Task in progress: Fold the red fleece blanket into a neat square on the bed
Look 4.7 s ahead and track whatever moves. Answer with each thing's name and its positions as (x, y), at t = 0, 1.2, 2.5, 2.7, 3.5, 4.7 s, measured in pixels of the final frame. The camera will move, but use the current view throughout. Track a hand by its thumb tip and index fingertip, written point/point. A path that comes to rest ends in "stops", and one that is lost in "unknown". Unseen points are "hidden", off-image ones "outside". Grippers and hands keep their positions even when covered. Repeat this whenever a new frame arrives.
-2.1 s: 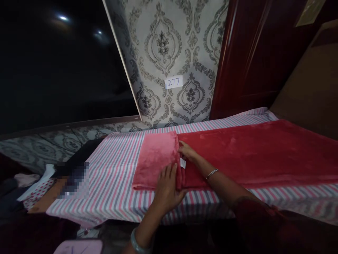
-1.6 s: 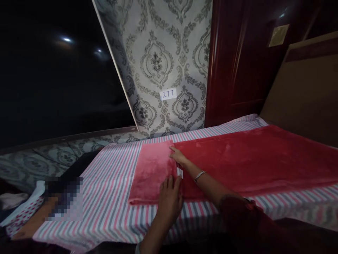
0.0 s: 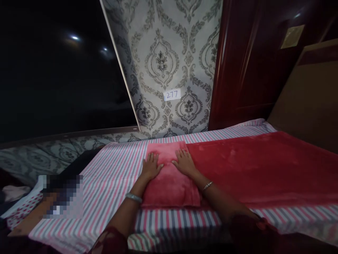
red fleece blanket: (227, 171) (222, 171) (228, 170) (227, 170) (231, 169) (214, 167)
left hand: (162, 163)/(158, 154) (161, 158)/(159, 154) (164, 167)/(163, 157) (167, 185)/(165, 169) (152, 178)/(146, 167) (153, 150)/(151, 142)
right hand: (172, 159)/(175, 150) (179, 146)/(179, 140) (172, 169)/(174, 157) (173, 186)/(175, 167) (176, 185)/(177, 169) (171, 192)/(162, 174)

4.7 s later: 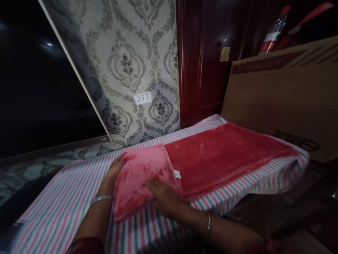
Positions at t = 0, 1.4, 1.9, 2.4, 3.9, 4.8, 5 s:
red fleece blanket: (190, 164) hidden (167, 174) (170, 173) (178, 166) stops

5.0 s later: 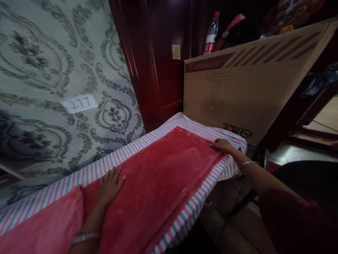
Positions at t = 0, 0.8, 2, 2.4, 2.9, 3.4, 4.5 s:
red fleece blanket: (140, 187) (123, 203) (95, 241) (96, 238) (96, 237) (91, 239) (97, 243)
left hand: (122, 177)/(120, 168) (172, 204)/(173, 185) (129, 169)/(118, 155) (123, 175)/(113, 166) (117, 182)/(116, 170) (137, 179)/(131, 167) (156, 225)/(152, 201)

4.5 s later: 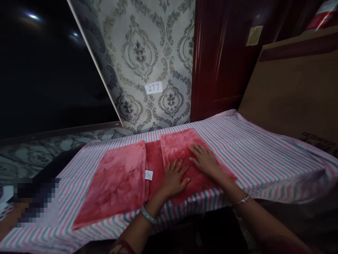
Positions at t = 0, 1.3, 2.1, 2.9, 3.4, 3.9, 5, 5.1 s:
red fleece blanket: (152, 171) (158, 170) (156, 170) (160, 168) (161, 168) (157, 168) (165, 164) (168, 166)
right hand: (192, 159)/(190, 149) (173, 171)/(168, 160) (172, 171)/(168, 160) (173, 170)/(169, 160) (173, 170)/(169, 159) (144, 200)/(142, 181) (131, 162)/(125, 151) (159, 146)/(155, 137)

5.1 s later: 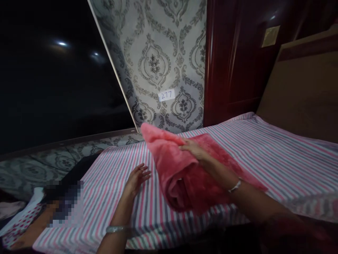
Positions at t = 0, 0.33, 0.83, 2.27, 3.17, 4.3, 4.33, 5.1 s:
red fleece blanket: (189, 171) (206, 168) (206, 167) (206, 165) (173, 183) (176, 174) (176, 173) (178, 176)
left hand: (146, 169)/(144, 165) (174, 166)/(170, 161) (183, 164)/(176, 159) (189, 172)/(178, 159) (145, 191)/(144, 185) (148, 173)/(141, 167) (149, 175)/(141, 166) (145, 195)/(136, 185)
right hand: (179, 151)/(173, 142) (232, 160)/(228, 158) (227, 148)/(221, 138) (240, 165)/(233, 151) (199, 148)/(197, 148) unknown

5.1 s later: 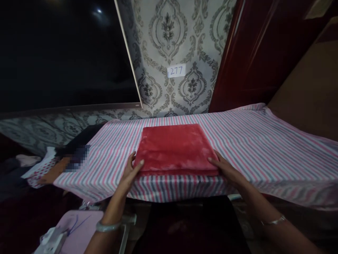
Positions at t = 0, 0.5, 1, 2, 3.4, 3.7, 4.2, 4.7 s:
left hand: (144, 159)/(137, 152) (142, 169)/(140, 165) (137, 167)/(138, 163) (147, 132)/(148, 133) (148, 136)/(145, 134) (146, 160)/(139, 148) (143, 164)/(138, 154) (143, 163)/(138, 153)
right hand: (208, 156)/(204, 147) (214, 168)/(215, 159) (216, 165)/(212, 165) (198, 127)/(197, 122) (214, 156)/(213, 144) (210, 163)/(211, 148) (214, 167)/(214, 151) (215, 153)/(215, 151)

